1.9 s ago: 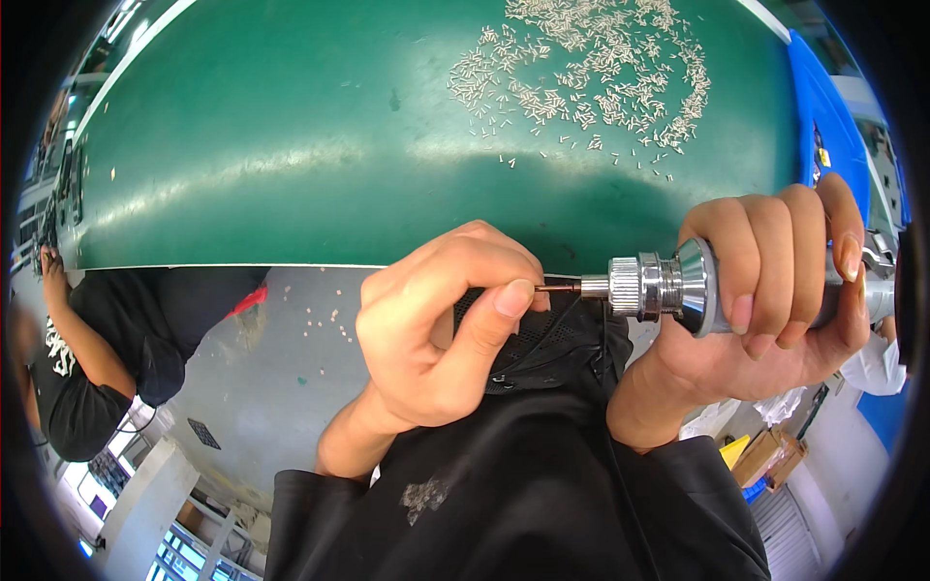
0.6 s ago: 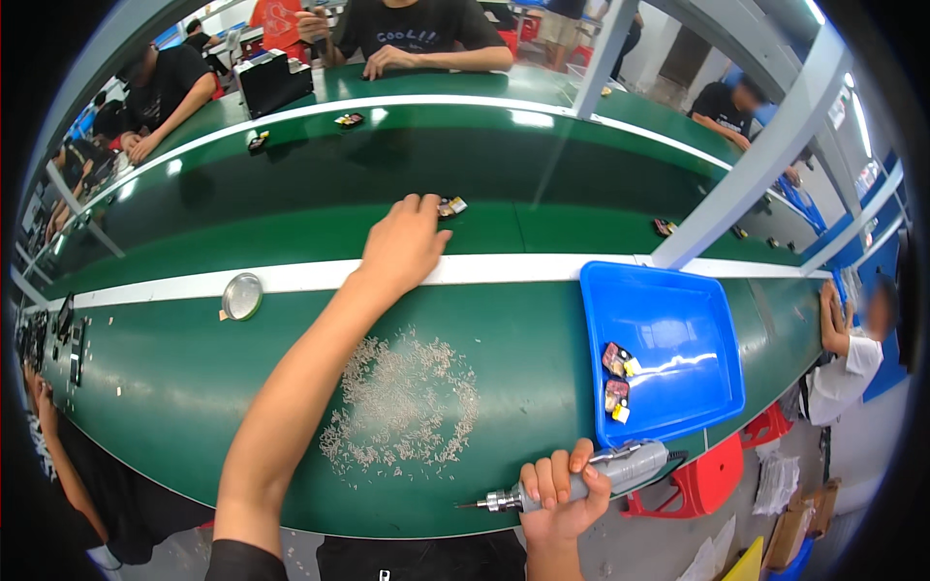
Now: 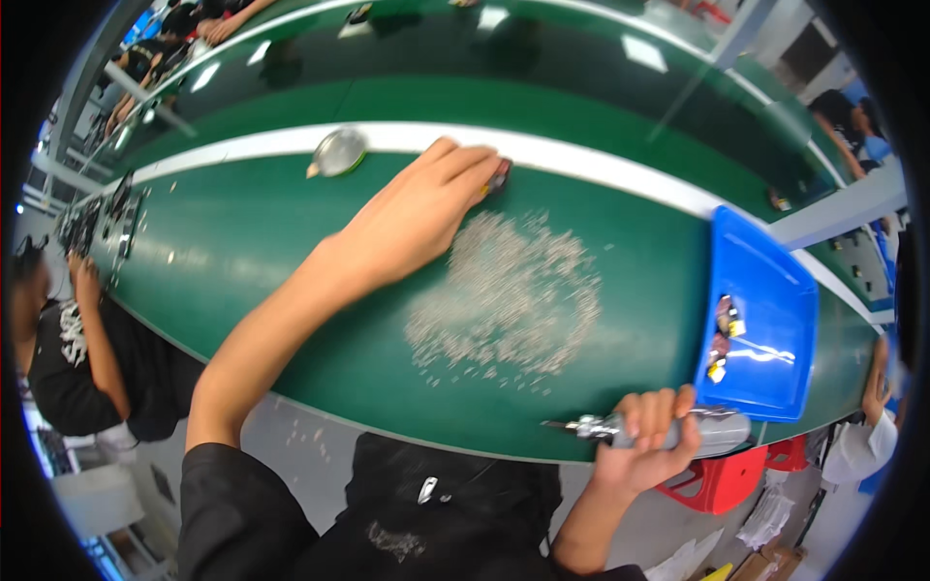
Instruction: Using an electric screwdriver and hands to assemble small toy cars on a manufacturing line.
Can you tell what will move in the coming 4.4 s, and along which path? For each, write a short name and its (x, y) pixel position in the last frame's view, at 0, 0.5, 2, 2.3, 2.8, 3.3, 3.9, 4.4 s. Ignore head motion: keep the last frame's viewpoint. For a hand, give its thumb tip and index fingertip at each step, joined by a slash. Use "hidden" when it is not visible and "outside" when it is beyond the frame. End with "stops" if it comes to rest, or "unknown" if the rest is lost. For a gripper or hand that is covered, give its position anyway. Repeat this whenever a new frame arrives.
grey electric screwdriver: (661, 428) (513, 453) (421, 397) (422, 392) (333, 390) (620, 425) (644, 423) (643, 426)
black toy car with red circuit board: (496, 177) (379, 395) (384, 409) (382, 407) (379, 409) (241, 328) (188, 295) (188, 295)
left hand: (467, 201)/(495, 164) (355, 408)/(365, 380) (360, 415)/(369, 400) (364, 414)/(371, 398) (361, 428)/(368, 401) (257, 355)/(241, 316) (398, 308)/(412, 297) (383, 305)/(394, 298)
right hand: (696, 415)/(684, 413) (527, 454)/(518, 446) (424, 380)/(425, 372) (420, 381)/(426, 375) (314, 384)/(342, 392) (682, 423)/(658, 409) (677, 405)/(661, 407) (673, 407)/(657, 410)

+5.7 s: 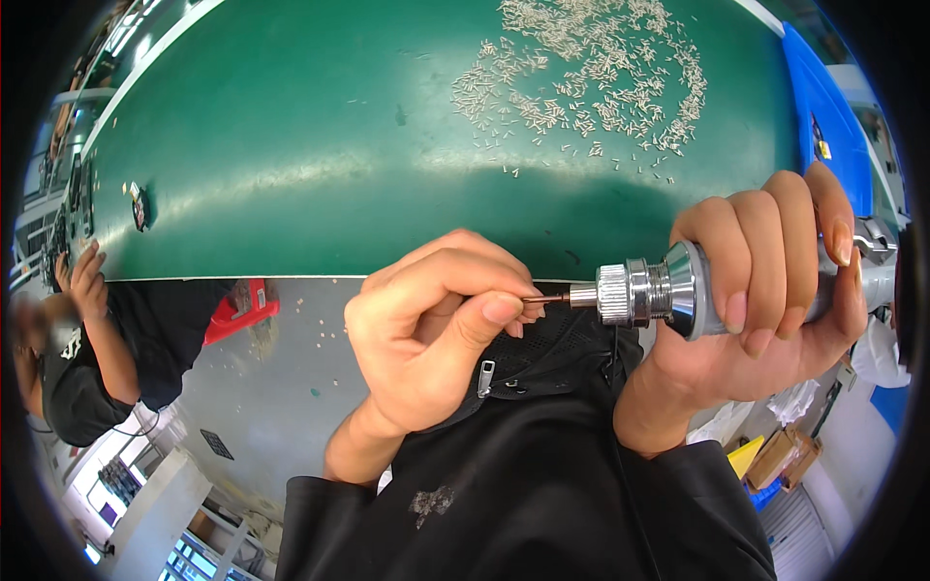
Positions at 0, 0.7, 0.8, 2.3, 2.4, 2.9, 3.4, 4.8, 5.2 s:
grey electric screwdriver: (748, 286) (782, 221) (788, 227) (791, 246) (767, 247) (528, 284) (587, 238) (824, 216) (783, 252)
black toy car with red circuit board: hidden hidden hidden (385, 121) (371, 154) (393, 220) (411, 238) (283, 185) (180, 194)
left hand: (521, 295)/(525, 291) (504, 181)/(490, 156) (497, 137)/(494, 121) (343, 190)/(367, 121) (353, 203)/(368, 145) (400, 253)/(394, 204) (405, 284)/(405, 233) (263, 223)/(252, 168) (459, 34)/(473, 5)
right hand: (858, 279)/(842, 240) (811, 216)/(795, 211) (810, 221)/(796, 215) (813, 226)/(802, 219) (806, 228)/(791, 219) (470, 279)/(460, 263) (740, 196)/(644, 191) (878, 223)/(858, 184) (806, 236)/(793, 231)

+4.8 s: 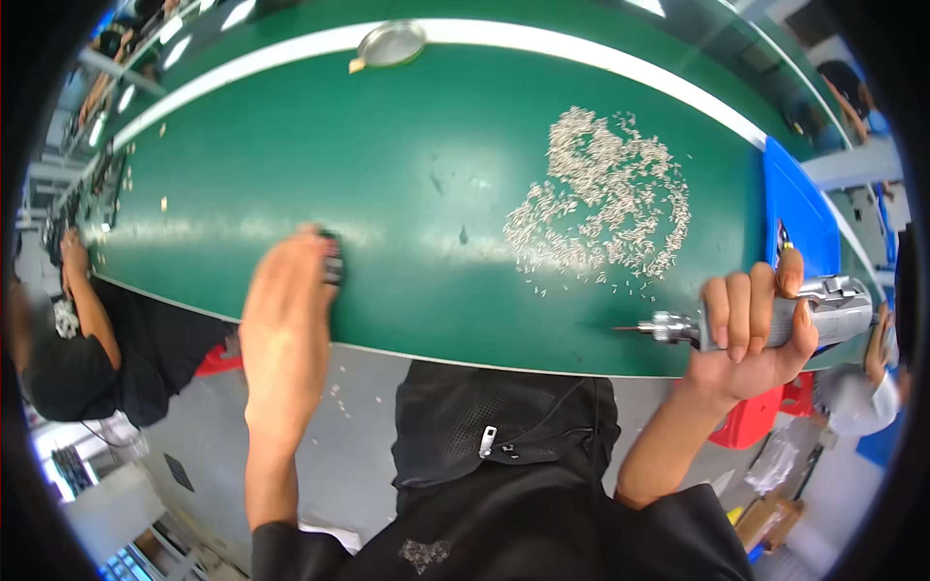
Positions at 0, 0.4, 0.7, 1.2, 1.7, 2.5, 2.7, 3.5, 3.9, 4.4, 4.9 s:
grey electric screwdriver: (763, 320) (739, 343) (748, 331) (739, 331) (763, 323) (765, 338) (759, 351) (744, 319) (748, 323) (752, 326) (754, 349)
black toy car with red circuit board: (330, 259) (228, 238) stops
black toy car with red circuit board: hidden (793, 110) (793, 110) (793, 110) (793, 110) (793, 110) (793, 110) (793, 110) (793, 110) (793, 110) (750, 71)
left hand: (314, 291)/(317, 242) (509, 166)/(525, 144) (507, 161)/(525, 147) (451, 171)/(441, 174) (535, 313)/(542, 306) (552, 346)/(550, 344) (561, 354)/(563, 360) (639, 358)/(630, 337) (605, 274)/(588, 272) (616, 112)/(641, 112) (713, 81)/(713, 60)
right hand: (810, 315)/(793, 292) (760, 327)/(749, 325) (756, 323)/(745, 320) (732, 317)/(718, 319) (753, 303)/(738, 305) (764, 322)/(755, 321) (769, 331)/(756, 327) (786, 312)/(772, 302) (781, 304)/(770, 298) (770, 313)/(764, 305) (758, 339)/(750, 333)

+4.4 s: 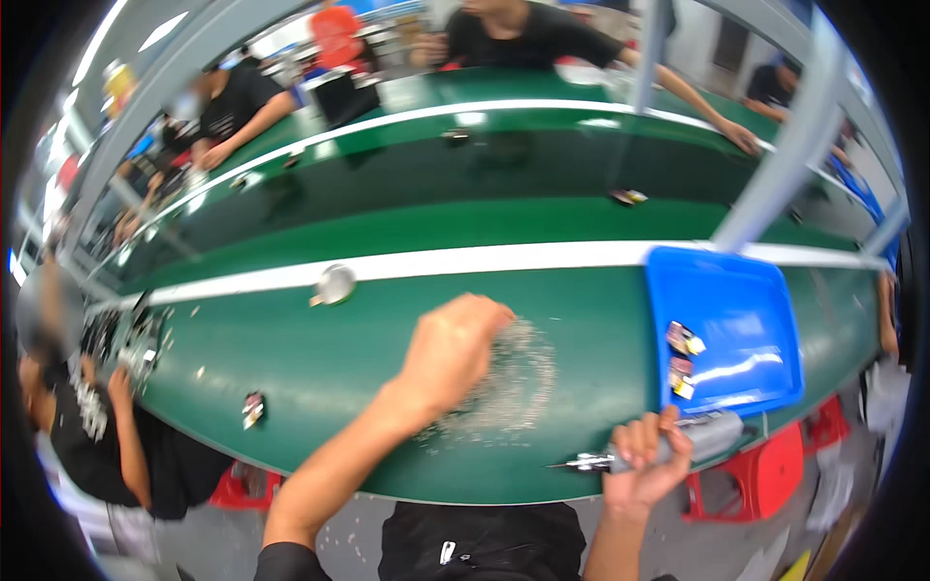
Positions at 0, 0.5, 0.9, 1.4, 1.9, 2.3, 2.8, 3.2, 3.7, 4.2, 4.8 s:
grey electric screwdriver: (661, 446) (670, 464) (671, 455) (616, 468) (582, 478) (487, 514) (461, 516) (474, 502) (466, 450) (454, 450) (429, 454)
black toy car with red circuit board: (626, 196) (635, 203) (622, 196) (512, 287) (362, 445) (379, 453) (415, 467) (422, 470) (423, 474) (426, 476) (428, 480)
left hand: (489, 321)/(508, 314) (619, 224)/(617, 201) (616, 212)/(614, 197) (513, 305)/(524, 272) (376, 466)/(381, 431) (385, 454)/(388, 438) (413, 486)/(415, 462) (413, 496)/(419, 466) (412, 492)/(418, 470) (414, 491)/(417, 470) (407, 494)/(417, 469)
right hand: (681, 429)/(672, 424) (674, 454)/(662, 452) (677, 446)/(664, 446) (694, 438)/(683, 437) (606, 458)/(598, 458) (489, 511)/(481, 507) (435, 516)/(435, 505) (482, 499)/(479, 496) (480, 426)/(468, 427) (458, 426)/(458, 430) (420, 465)/(423, 454)

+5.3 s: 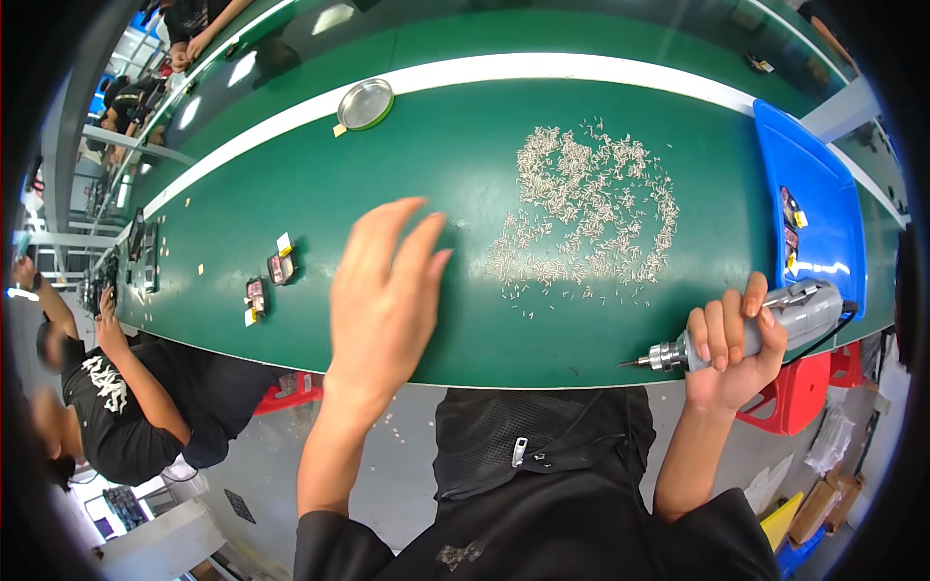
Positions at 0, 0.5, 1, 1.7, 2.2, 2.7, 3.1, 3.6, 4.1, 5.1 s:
grey electric screwdriver: (748, 331) (752, 332) (749, 337) (746, 338) (740, 337) (717, 355) (698, 366) (700, 358) (723, 342) (756, 317)
black toy car with red circuit board: (760, 64) (760, 64) (760, 64) (760, 64) (760, 64) (760, 64) hidden hidden hidden (685, 24)
left hand: (426, 251)/(427, 211) (497, 188)/(508, 176) (495, 186)/(510, 177) (504, 182)/(514, 174) (481, 282)/(472, 269) (535, 386)/(538, 377) (533, 390)/(540, 388) (551, 374)/(545, 370) (597, 377)/(583, 360) (646, 48)/(634, 23)
right hand: (772, 309)/(757, 311) (765, 320)/(752, 322) (763, 322)/(749, 325) (762, 318)/(749, 320) (761, 308)/(755, 309) (791, 334)/(774, 324) (779, 355)/(763, 329) (770, 340)/(752, 320) (782, 315)/(769, 308) (748, 302)/(737, 304)

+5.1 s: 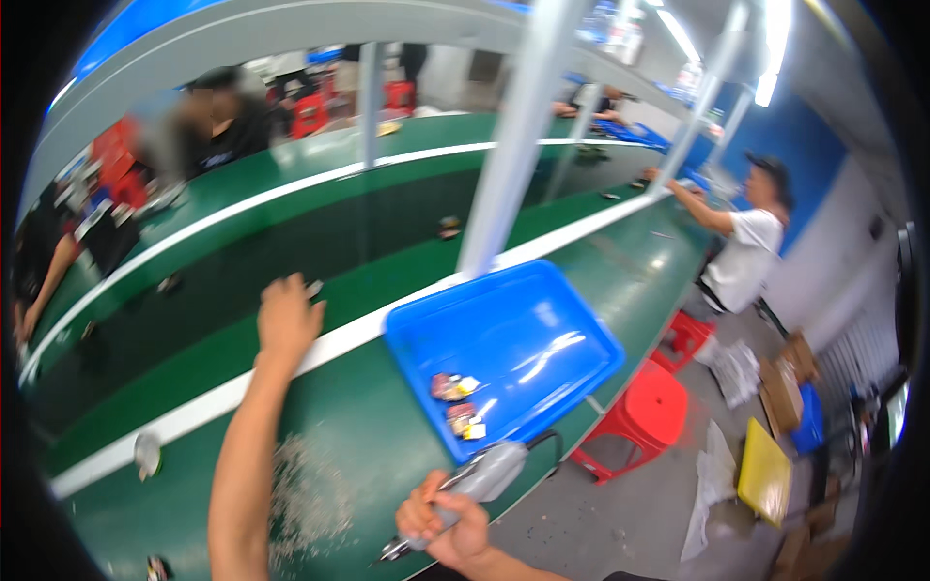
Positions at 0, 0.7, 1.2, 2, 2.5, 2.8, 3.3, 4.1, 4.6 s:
grey electric screwdriver: (458, 497) (450, 501) (371, 569) outside outside outside (238, 570) (450, 513) (447, 513)
black toy car with red circuit board: (311, 290) (247, 406) (256, 580) outside outside outside outside outside outside
left hand: (314, 307)/(298, 288) (235, 431)/(242, 400) outside/(258, 575) outside outside outside outside (215, 544)/(196, 521) (235, 464)/(235, 454)
right hand: (442, 493)/(431, 500) (425, 498)/(417, 503) (363, 572)/(362, 571) outside (248, 577)/(246, 573) (244, 575)/(246, 575) outside/(229, 575) (448, 498)/(440, 504) (450, 500)/(442, 507)

